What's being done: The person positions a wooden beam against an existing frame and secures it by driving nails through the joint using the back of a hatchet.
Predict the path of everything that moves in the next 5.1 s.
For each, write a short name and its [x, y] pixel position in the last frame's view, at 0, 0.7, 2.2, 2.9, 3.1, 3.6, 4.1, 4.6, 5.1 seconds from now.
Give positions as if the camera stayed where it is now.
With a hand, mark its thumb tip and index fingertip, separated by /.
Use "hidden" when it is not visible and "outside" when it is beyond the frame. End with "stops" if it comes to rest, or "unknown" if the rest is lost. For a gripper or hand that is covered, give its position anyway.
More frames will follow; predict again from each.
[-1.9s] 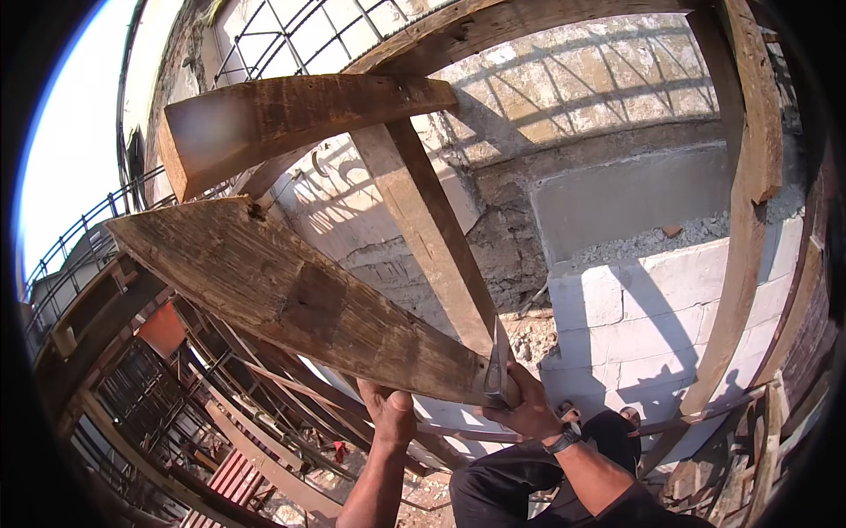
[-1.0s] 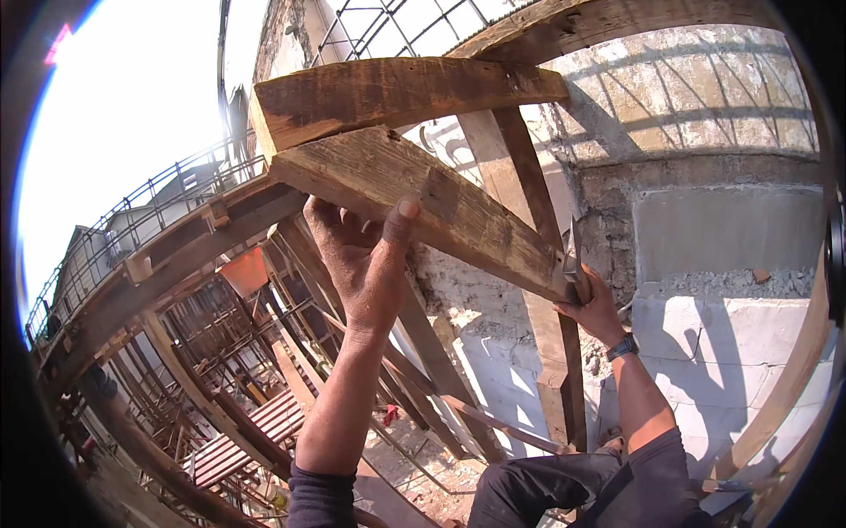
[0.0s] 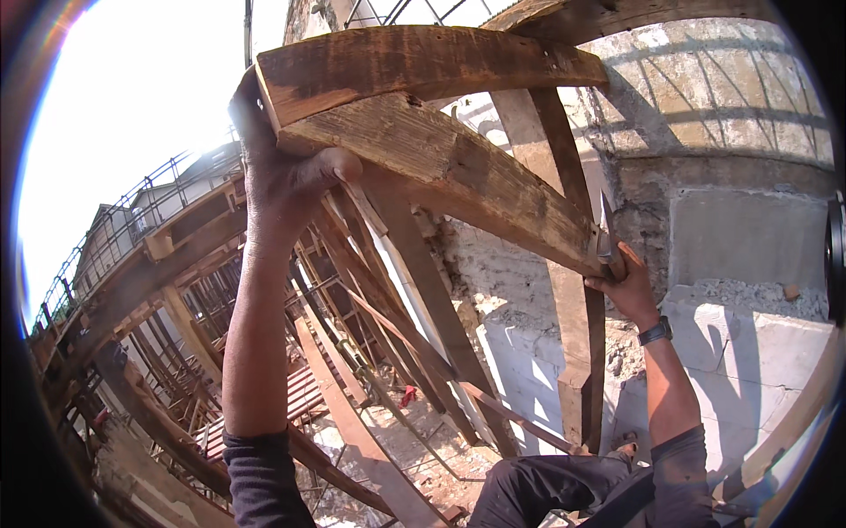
wooden beam with angled end: [449, 172] [447, 171] [456, 174] [458, 170] [456, 171] [454, 169] [421, 194] [439, 180] [454, 173]
left hand: [356, 173]/[269, 69] [344, 158]/[296, 98] [338, 159]/[248, 72] [370, 133]/[265, 66] [373, 134]/[264, 66] [347, 142]/[261, 64] [407, 192]/[401, 155] [498, 188]/[467, 167] [413, 148]/[312, 140]

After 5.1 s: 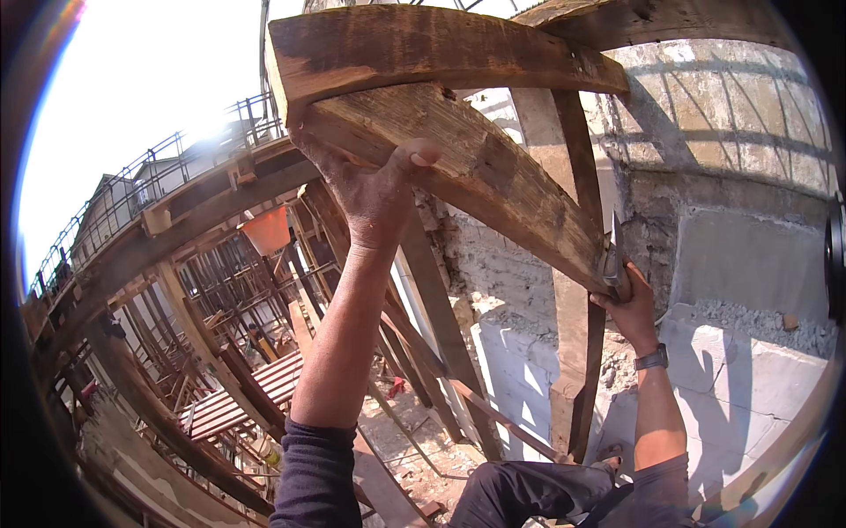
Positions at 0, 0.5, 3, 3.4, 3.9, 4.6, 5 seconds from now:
wooden beam with angled end: [469, 169] [471, 166] [494, 209] [467, 171] [476, 173] [483, 169] [479, 165]
wooden-handled hatchet: [616, 267] [620, 268] [602, 315] [633, 283] [631, 271] stops
left hand: [432, 139]/[324, 121] [375, 113]/[321, 86] [308, 97]/[278, 71] [320, 106]/[293, 85] [357, 83]/[349, 69] [386, 81]/[342, 73] [374, 84]/[350, 71]
right hand: [595, 298]/[616, 261] [593, 299]/[609, 264] [589, 319]/[595, 318] [605, 295]/[627, 275] [601, 298]/[614, 270] [603, 296]/[614, 268] [598, 290]/[616, 259]

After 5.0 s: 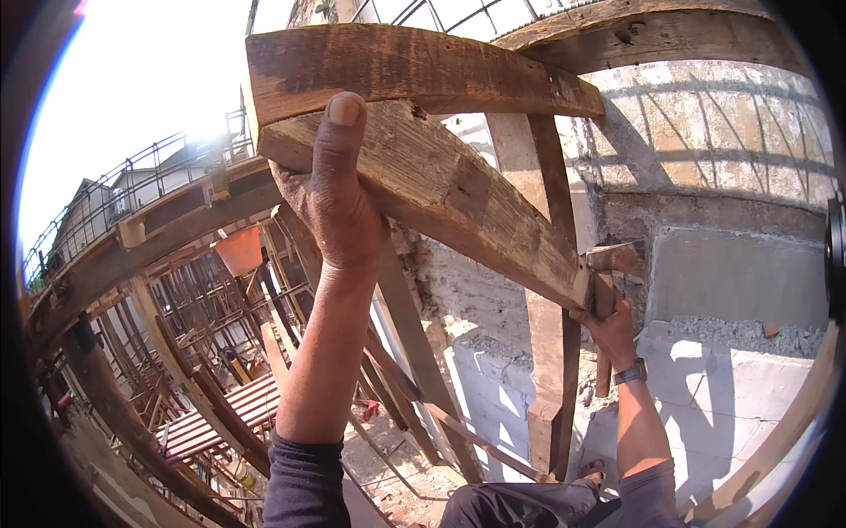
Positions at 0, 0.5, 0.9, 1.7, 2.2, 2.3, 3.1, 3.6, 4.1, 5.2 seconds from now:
wooden beam with angled end: [449, 191] [457, 192] [471, 186] [478, 187] [474, 181] [474, 179] [495, 164] [503, 170] [610, 239] [582, 105]
wooden-handled hatchet: [604, 290] [603, 286] [607, 283] [600, 279] [601, 277] [598, 276] [610, 273] [607, 276] [626, 304] [625, 273]
left hand: [345, 108]/[323, 92] [341, 108]/[358, 99] [364, 102]/[379, 95] [386, 101]/[351, 82] [392, 100]/[354, 85] [374, 102]/[352, 90] outside outside/[462, 527] outside [475, 524]/[481, 519]
right hand: [571, 313]/[588, 281] [571, 311]/[589, 279] [575, 302]/[594, 273] [567, 298]/[583, 268] [567, 298]/[583, 269] [565, 298]/[583, 268] [574, 295]/[592, 275] [572, 294]/[592, 273] [596, 273]/[604, 268] [591, 288]/[605, 274]

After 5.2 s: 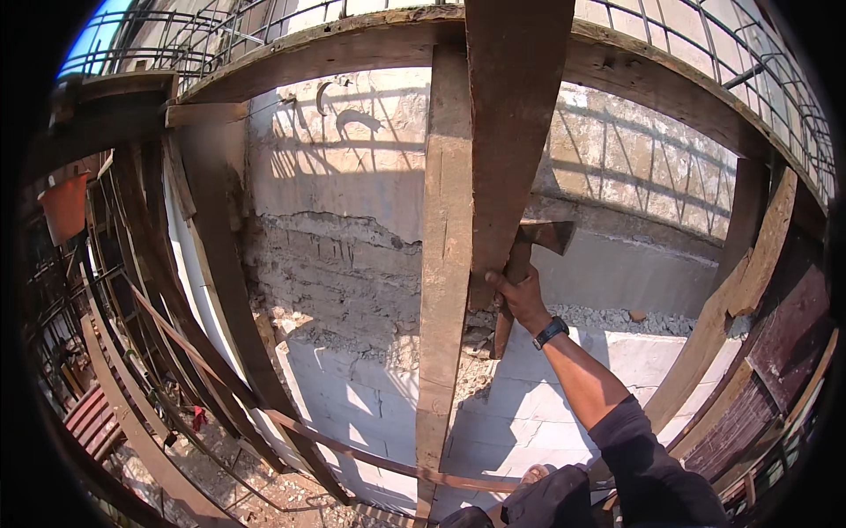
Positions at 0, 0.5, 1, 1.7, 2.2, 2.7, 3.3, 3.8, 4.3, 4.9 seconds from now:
wooden beam with angled end: [513, 99] [470, 112] [454, 117] [435, 127] [418, 123] [400, 129] [352, 99] [385, 124] [459, 162] [481, 188]
wooden-handled hatchet: [521, 261] [516, 260] [514, 262] [508, 263] [505, 262] [503, 263] [498, 258] [490, 244] [498, 232] [497, 252]
steel nail: hidden hidden hidden hidden hidden hidden hidden [537, 244] [556, 239] [537, 242]
left hand: outside [389, 527]/[390, 520] [385, 523]/[385, 516] [381, 526]/[378, 519] outside/[373, 524] outside [338, 504]/[331, 498] [522, 245]/[533, 234] [546, 243]/[539, 239] [534, 249]/[525, 242]
right hand: [487, 274]/[495, 261] [483, 275]/[491, 265] [482, 276]/[489, 266] [476, 281]/[484, 265] [474, 281]/[482, 266] [472, 282]/[483, 259] [468, 278]/[478, 254] [462, 276]/[476, 246] [465, 273]/[472, 241] [489, 262]/[487, 258]

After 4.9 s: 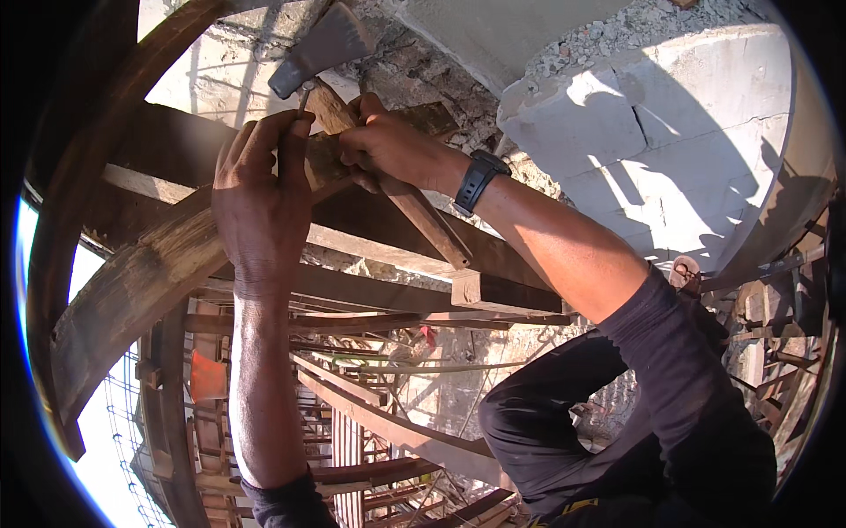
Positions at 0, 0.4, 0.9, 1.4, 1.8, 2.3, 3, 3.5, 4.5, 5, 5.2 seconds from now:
wooden beam with angled end: [165, 257] [174, 242] [176, 232] [174, 276] [166, 256] [159, 252] [140, 283] [159, 256] [178, 276] [363, 436] [417, 449]
wooden-handled hatchet: [341, 119] [357, 123] [362, 124] [356, 144] [371, 121] [373, 120] [358, 123] [352, 128] [341, 126] [380, 383] [398, 433]
steel nail: [304, 102] [310, 111] [305, 103] [306, 138] [240, 173] [244, 165] [252, 151] [296, 126] [295, 120] hidden hidden
left hand: [299, 126]/[295, 124] [310, 140]/[308, 129] [315, 128]/[306, 118] [306, 149]/[306, 145] [252, 209]/[210, 190] [239, 235]/[204, 209] [245, 190]/[228, 175] [302, 141]/[301, 132] [298, 159]/[289, 147] [375, 464]/[323, 449] [427, 490]/[385, 475]
right hand: [334, 149]/[345, 130] [337, 134]/[352, 124] [342, 155]/[358, 131] [357, 190]/[357, 140] [370, 174]/[364, 123] [369, 168]/[370, 124] [354, 182]/[349, 120] [340, 188]/[347, 135] [351, 199]/[341, 137] [418, 405]/[377, 357] [430, 442]/[396, 407]

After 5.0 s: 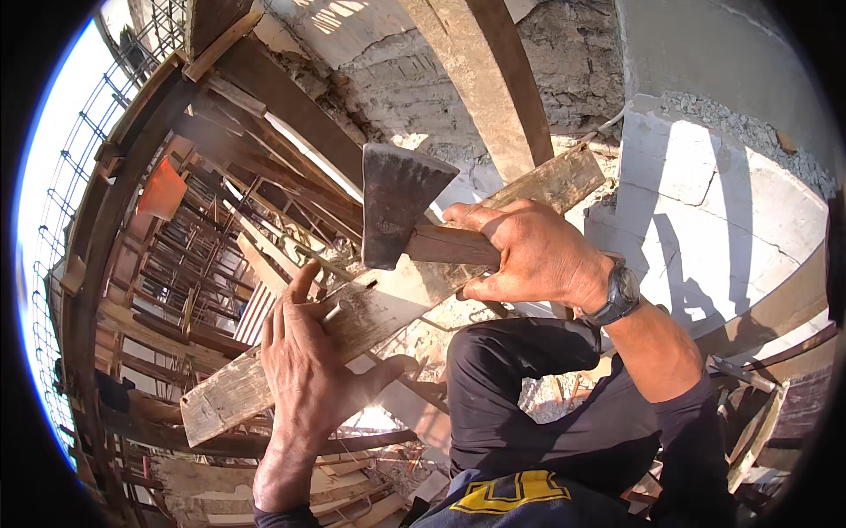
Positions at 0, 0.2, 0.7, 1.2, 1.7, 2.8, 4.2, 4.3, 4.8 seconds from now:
wooden beam with angled end: [390, 297] [387, 348] [413, 411] stops
wooden-handled hatchet: [443, 243] [393, 318] [546, 328] [521, 348] [435, 380] [440, 380] [393, 385] [396, 385] [419, 394]
left hand: [382, 340]/[326, 296] [375, 400]/[336, 366] [419, 432]/[395, 420] [424, 425]/[399, 411] [415, 418]/[395, 409] [407, 397]/[407, 396] [416, 395]/[411, 393] stops
right hand: [474, 284]/[455, 213] [428, 341]/[406, 288] [541, 362]/[543, 349] [520, 375]/[523, 366] [443, 389]/[446, 376] [448, 392]/[454, 377] [408, 421]/[412, 405] [406, 424]/[408, 406] [435, 411]/[451, 400]

